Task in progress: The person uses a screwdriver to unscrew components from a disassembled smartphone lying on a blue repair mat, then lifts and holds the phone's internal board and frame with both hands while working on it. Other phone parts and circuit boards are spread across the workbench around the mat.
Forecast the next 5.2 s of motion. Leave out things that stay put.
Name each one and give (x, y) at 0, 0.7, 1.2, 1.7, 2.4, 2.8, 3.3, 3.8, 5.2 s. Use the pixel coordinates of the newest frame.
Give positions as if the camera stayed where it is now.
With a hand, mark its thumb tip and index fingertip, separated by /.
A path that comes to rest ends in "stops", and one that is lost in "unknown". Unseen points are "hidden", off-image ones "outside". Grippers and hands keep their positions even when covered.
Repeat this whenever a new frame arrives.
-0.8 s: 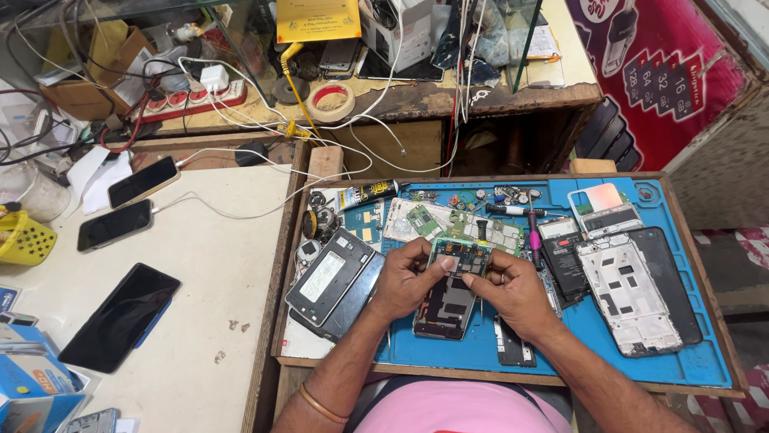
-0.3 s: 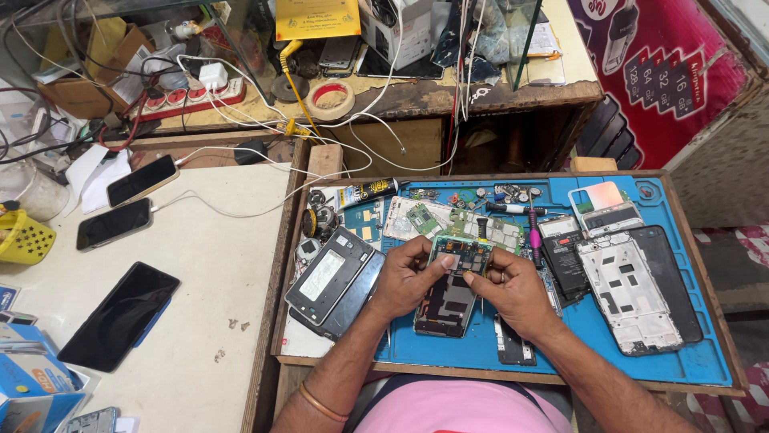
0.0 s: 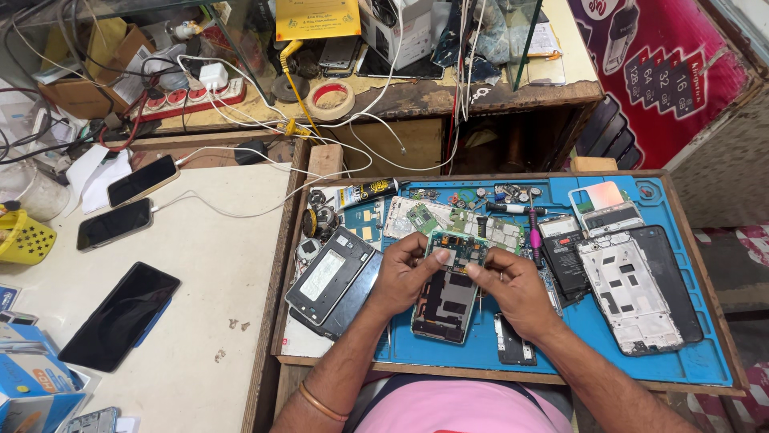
opened smartphone frame with circuit board: (448, 287) (454, 302) (451, 308) (455, 299) (448, 295) (449, 295) (449, 297) (447, 298) (457, 292)
left hand: (444, 256)/(438, 263) (447, 257)/(449, 259) (449, 262)/(447, 268) (451, 265)/(455, 259) (440, 251)/(444, 248) (440, 249)/(447, 247) (444, 251)/(449, 251) (442, 252)/(448, 253) (455, 265)/(463, 266)
right hand: (472, 270)/(464, 269) (476, 266)/(469, 274) (476, 266)/(469, 275) (478, 265)/(471, 265) (476, 262)/(467, 278) (476, 262)/(469, 277) (473, 267)/(469, 282) (472, 269)/(469, 284) (479, 261)/(478, 278)

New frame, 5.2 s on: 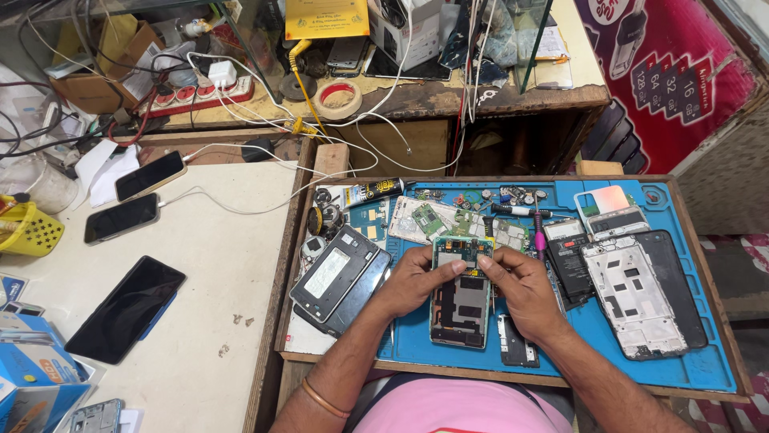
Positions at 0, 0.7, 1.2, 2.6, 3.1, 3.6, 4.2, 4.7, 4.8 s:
right hand: (483, 263)/(482, 279) (483, 265)/(478, 277) (483, 264)/(477, 276) (472, 278)/(467, 275) (473, 274)/(463, 269) (473, 275)/(463, 267) (483, 265)/(471, 280) stops

